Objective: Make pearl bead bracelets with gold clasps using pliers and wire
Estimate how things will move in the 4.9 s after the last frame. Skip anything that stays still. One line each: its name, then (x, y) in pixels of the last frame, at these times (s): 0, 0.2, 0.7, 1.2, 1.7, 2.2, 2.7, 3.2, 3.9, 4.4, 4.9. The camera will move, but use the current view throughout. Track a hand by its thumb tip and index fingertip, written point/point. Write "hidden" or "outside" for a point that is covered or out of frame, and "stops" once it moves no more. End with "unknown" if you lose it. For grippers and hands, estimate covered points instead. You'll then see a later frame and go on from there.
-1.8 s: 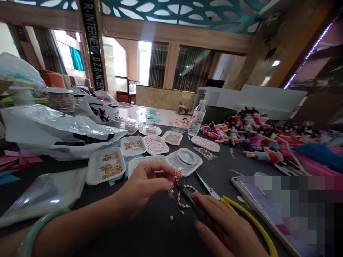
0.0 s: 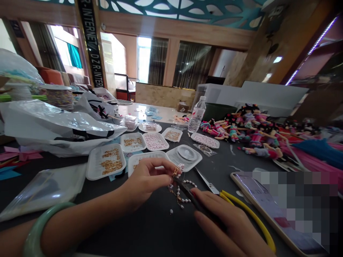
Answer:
right hand: (197, 214)/(186, 194) (197, 213)/(186, 194) (197, 212)/(186, 195) (201, 211)/(187, 196) (200, 211)/(187, 192) (202, 212)/(188, 193) (199, 210)/(186, 193) (201, 213)/(187, 196) (203, 217)/(192, 194) (203, 215)/(190, 195) (201, 210)/(187, 193)

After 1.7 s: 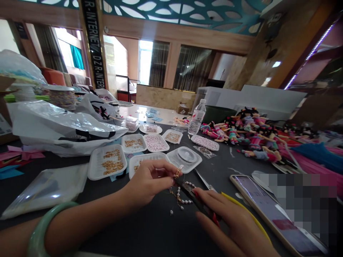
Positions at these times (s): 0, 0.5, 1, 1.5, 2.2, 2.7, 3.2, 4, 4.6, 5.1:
left hand: (178, 183)/(181, 176) (178, 183)/(182, 178) (177, 184)/(181, 178) (178, 185)/(182, 178) (177, 185)/(182, 179) (178, 186)/(182, 178) (179, 180)/(182, 172) (180, 179)/(183, 174) (178, 182)/(182, 170) (179, 182)/(181, 168)
right hand: (200, 212)/(188, 193) (201, 212)/(188, 194) (199, 211)/(187, 194) (201, 213)/(187, 197) (203, 218)/(192, 195) (203, 215)/(190, 196) (201, 211)/(188, 194) (200, 209)/(188, 194) (199, 210)/(188, 211) (198, 206)/(184, 195)

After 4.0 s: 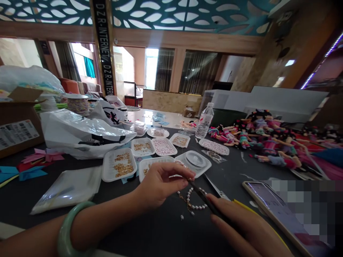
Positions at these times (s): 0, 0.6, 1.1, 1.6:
right hand: (212, 215)/(199, 198) (212, 215)/(200, 216) (210, 212)/(195, 200) (206, 211)/(216, 246)

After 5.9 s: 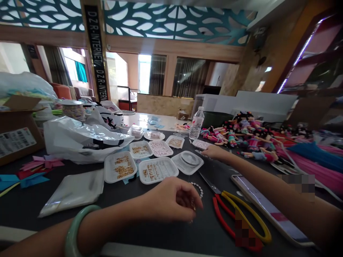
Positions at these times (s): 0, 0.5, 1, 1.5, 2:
pearl bead bracelet: (197, 194) (197, 197) (199, 208) (200, 213) (197, 188)
black pliers: (203, 153) (204, 156) (205, 159) (210, 156) (210, 156)
left hand: (194, 221)/(202, 214) (195, 205)/(200, 205) (189, 205)/(198, 201) (200, 205)/(196, 213) (200, 174)/(197, 174)

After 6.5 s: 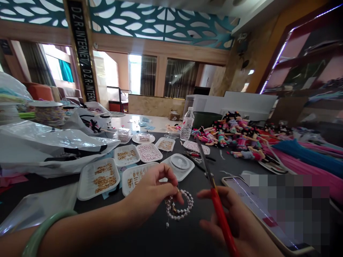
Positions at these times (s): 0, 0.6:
left hand: (179, 190)/(176, 183) (185, 200)/(183, 195)

